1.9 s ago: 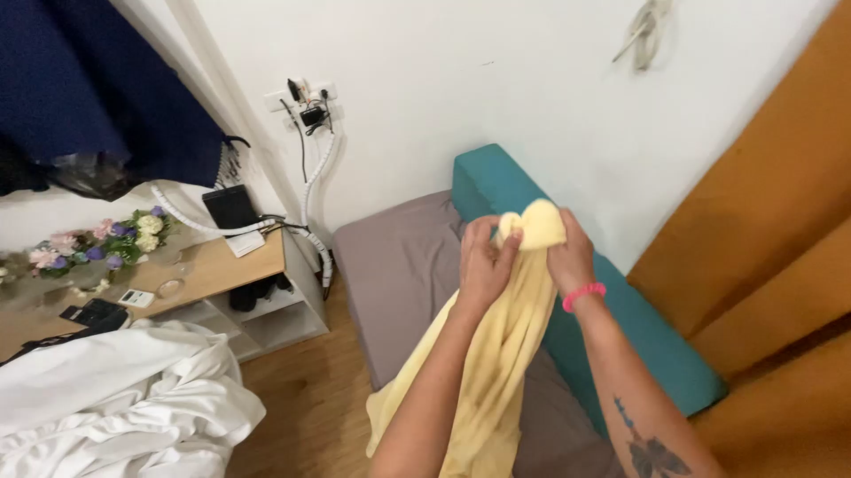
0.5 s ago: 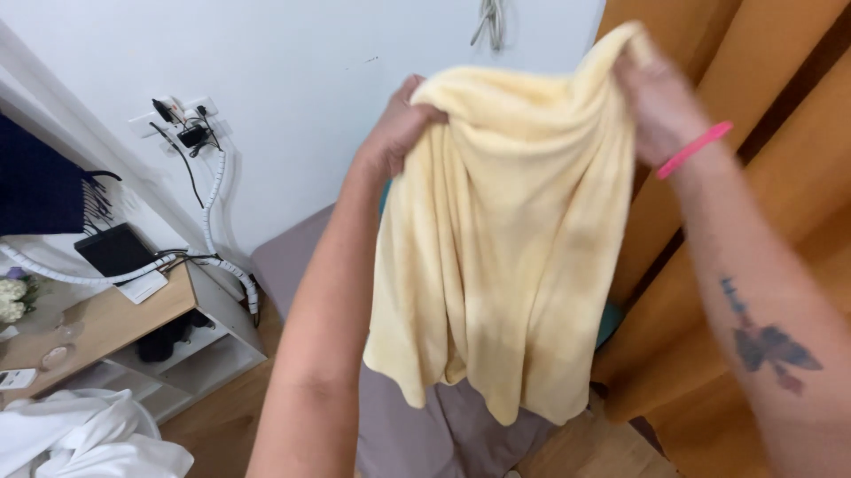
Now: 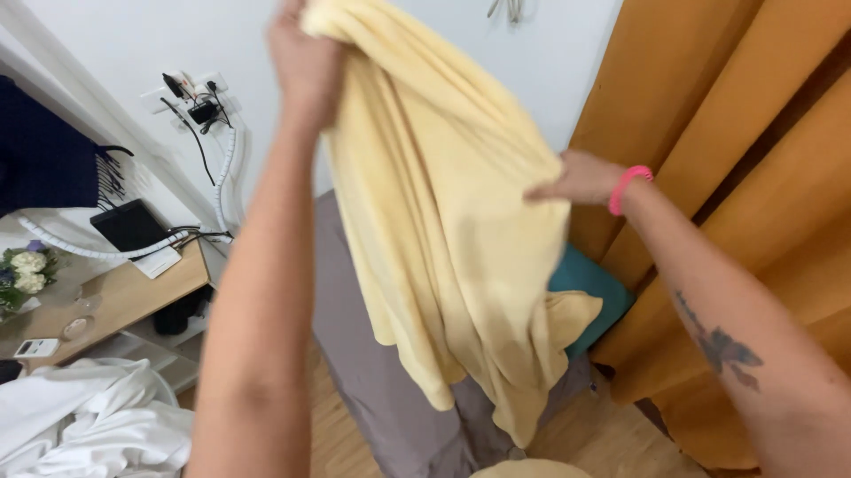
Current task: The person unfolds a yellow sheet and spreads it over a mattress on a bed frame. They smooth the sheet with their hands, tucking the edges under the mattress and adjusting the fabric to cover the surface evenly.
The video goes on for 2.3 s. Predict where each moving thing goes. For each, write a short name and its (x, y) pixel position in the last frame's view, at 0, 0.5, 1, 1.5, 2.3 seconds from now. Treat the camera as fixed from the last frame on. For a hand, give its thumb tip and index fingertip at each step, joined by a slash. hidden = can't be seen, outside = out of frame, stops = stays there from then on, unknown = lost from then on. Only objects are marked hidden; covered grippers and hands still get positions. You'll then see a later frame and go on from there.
yellow fleece sheet: (452, 219) (434, 207) (473, 282) (478, 322) (492, 306)
right hand: (532, 208)/(520, 179) (550, 152)/(560, 135) (567, 169)/(568, 161) (484, 260)/(482, 224) (533, 195)/(511, 161)

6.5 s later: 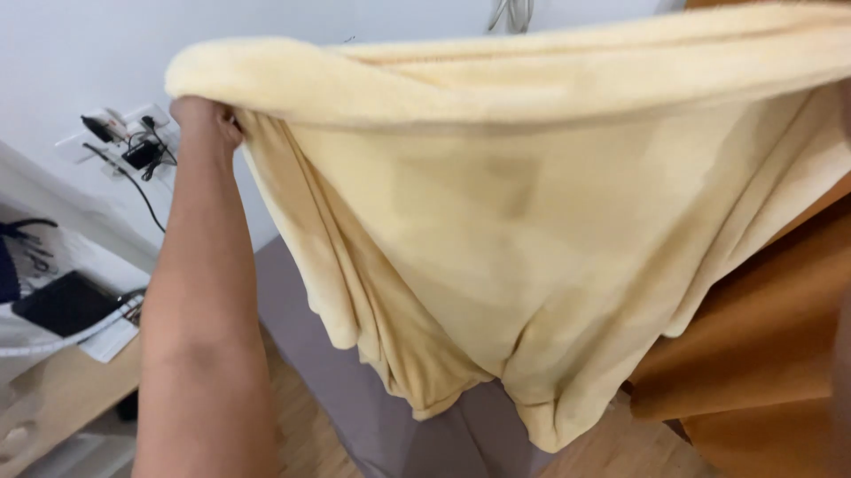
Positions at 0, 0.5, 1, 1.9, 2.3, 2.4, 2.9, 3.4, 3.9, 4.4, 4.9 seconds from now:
yellow fleece sheet: (499, 206) (531, 211) (561, 215) (499, 233) (525, 217) (522, 230) (510, 261) (556, 281) (547, 293) (533, 288) (537, 288)

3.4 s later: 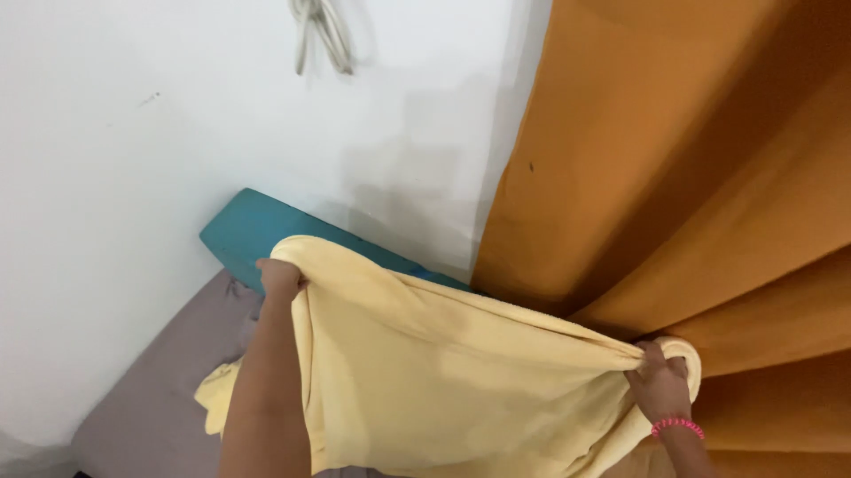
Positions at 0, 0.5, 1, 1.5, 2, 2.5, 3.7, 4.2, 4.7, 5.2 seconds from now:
yellow fleece sheet: (452, 378) (450, 383) (436, 368) (440, 372) (455, 383) (450, 395) (431, 403) (427, 389) (433, 390) (422, 399)
teal foam cushion: (299, 232) (299, 232) (299, 232) (299, 232) (318, 247) (332, 263) (323, 263) (310, 259) (305, 262) (318, 286)
left hand: (271, 264)/(279, 264) (361, 247)/(337, 246) (455, 334)/(437, 303) (463, 342)/(442, 314) (447, 379)/(432, 348) (502, 379)/(490, 359) (514, 349)/(502, 345) (480, 323)/(462, 317) (411, 326)/(406, 301) (360, 337)/(351, 325)
right hand: (625, 371)/(639, 343) (633, 368)/(640, 357) (576, 357)/(593, 336) (574, 310)/(580, 308) (579, 349)/(578, 325) (553, 369)/(554, 352) (590, 386)/(600, 378) (540, 354)/(544, 338) (484, 358)/(502, 332) (439, 353)/(455, 332)

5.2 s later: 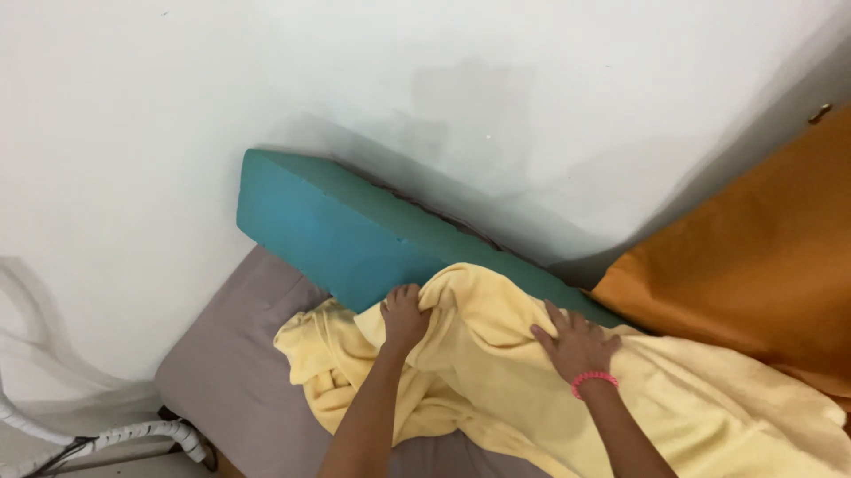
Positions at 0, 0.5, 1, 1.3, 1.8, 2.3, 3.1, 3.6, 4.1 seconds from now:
yellow fleece sheet: (512, 385) (512, 381) (532, 383) (513, 372) (502, 342) (499, 346) (512, 341) (498, 345) (478, 320)
teal foam cushion: (386, 246) (389, 235) (409, 253) (382, 230) (294, 178) (307, 177) (294, 180) (273, 187) (231, 144)
left hand: (429, 304)/(417, 289) (354, 281)/(356, 258) (305, 359)/(302, 333) (279, 275)/(264, 252) (511, 291)/(501, 259) (585, 335)/(563, 312) (585, 312)/(551, 286) (621, 374)/(595, 322) (520, 385)/(504, 334)
right hand: (537, 331)/(554, 305) (544, 323)/(551, 307) (551, 321)/(552, 309) (557, 316)/(556, 303) (605, 305)/(612, 288) (653, 346)/(650, 339) (746, 385)/(748, 386) (774, 434)/(821, 420) (571, 410)/(604, 358)

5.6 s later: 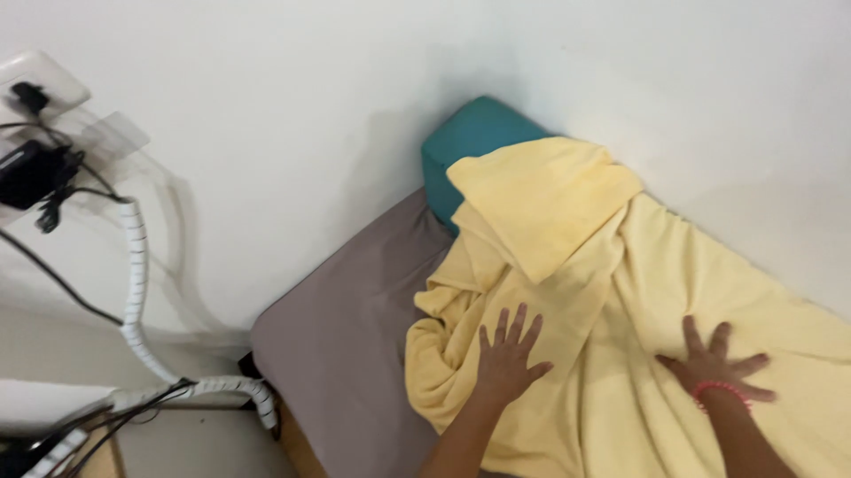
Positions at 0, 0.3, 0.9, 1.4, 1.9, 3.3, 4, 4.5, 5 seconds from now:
yellow fleece sheet: (618, 325) (640, 343) (625, 328) (611, 310) (609, 315) (567, 304) (557, 298) (555, 290) (562, 302)
teal foam cushion: (472, 135) (472, 135) (472, 135) (472, 135) (472, 135) (474, 111) (468, 111) (454, 116) (453, 116)
left hand: (552, 369)/(539, 317) (568, 353)/(555, 304) (546, 299)/(551, 249) (503, 167)/(502, 163) (500, 251)/(489, 220) (442, 154)/(429, 128) (509, 268)/(516, 241) (490, 168)/(481, 122) (446, 167)/(437, 168)
right hand: (652, 354)/(693, 317) (652, 355)/(688, 318) (644, 376)/(685, 344) (654, 377)/(697, 348) (612, 334)/(653, 298) (585, 373)/(586, 359) (571, 260)/(602, 239) (542, 252)/(571, 219) (514, 255)/(551, 217)

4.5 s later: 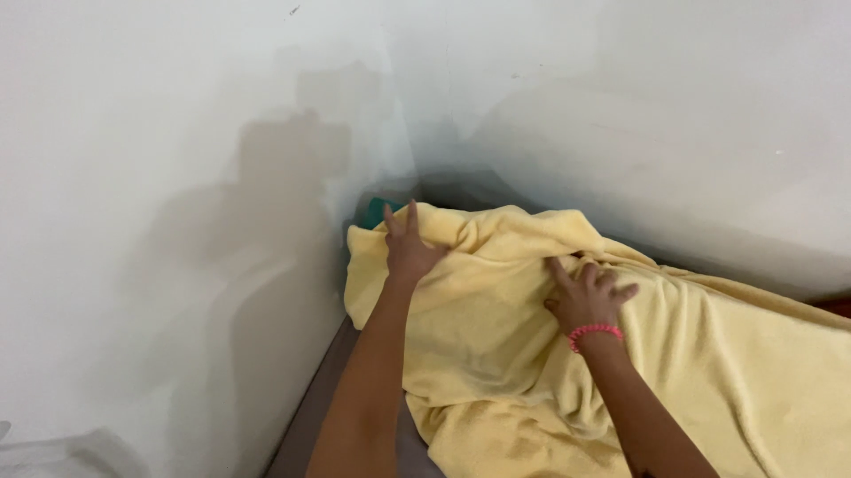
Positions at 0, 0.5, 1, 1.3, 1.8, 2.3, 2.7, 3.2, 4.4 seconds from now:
yellow fleece sheet: (585, 345) (589, 342) (573, 323) (582, 337) (593, 371) (604, 392) (594, 404) (580, 392) (584, 380)
left hand: (441, 237)/(407, 194) (385, 244)/(375, 248) (387, 202)/(368, 182) (373, 224)/(342, 212) (446, 286)/(439, 258) (381, 250)/(374, 239) (408, 298)/(401, 274) (399, 315)/(399, 300) (389, 289)/(363, 266)
right hand: (544, 304)/(555, 254) (517, 322)/(534, 261) (508, 318)/(517, 260) (515, 316)/(523, 259) (610, 364)/(638, 328) (689, 415)/(691, 396) (668, 430)/(677, 403) (651, 471)/(655, 460) (544, 342)/(517, 296)

